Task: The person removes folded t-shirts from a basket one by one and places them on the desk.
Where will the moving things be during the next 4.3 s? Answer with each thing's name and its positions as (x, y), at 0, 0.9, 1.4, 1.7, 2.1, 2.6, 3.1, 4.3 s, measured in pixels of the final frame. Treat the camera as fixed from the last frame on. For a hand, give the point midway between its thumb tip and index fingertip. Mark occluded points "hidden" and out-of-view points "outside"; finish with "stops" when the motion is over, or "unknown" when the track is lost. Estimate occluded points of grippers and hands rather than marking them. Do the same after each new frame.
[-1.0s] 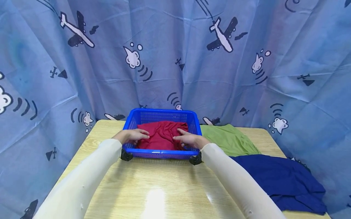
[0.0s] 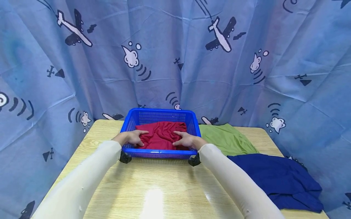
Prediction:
red folded t-shirt: (161, 136) (161, 136) (160, 136) (161, 133) (162, 130) (168, 127) (178, 128) (207, 132)
left hand: (152, 139) (152, 137) (153, 130) (152, 126) (151, 122) (155, 119) (162, 119) (189, 123)
right hand: (179, 137) (179, 136) (181, 128) (183, 124) (185, 120) (194, 117) (205, 118) (236, 122)

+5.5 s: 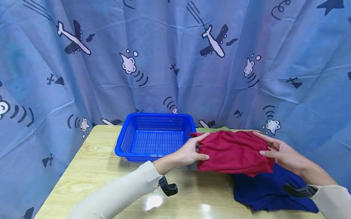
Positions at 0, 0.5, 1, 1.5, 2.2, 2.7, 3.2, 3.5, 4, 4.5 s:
red folded t-shirt: (234, 152) (240, 159) (241, 169) (231, 178) (224, 185) stops
left hand: (216, 145) (221, 151) (220, 164) (211, 173) (204, 185) stops
right hand: (261, 141) (266, 148) (265, 157) (256, 166) (247, 180) (247, 181) (247, 181) (247, 181) (247, 178) (254, 178)

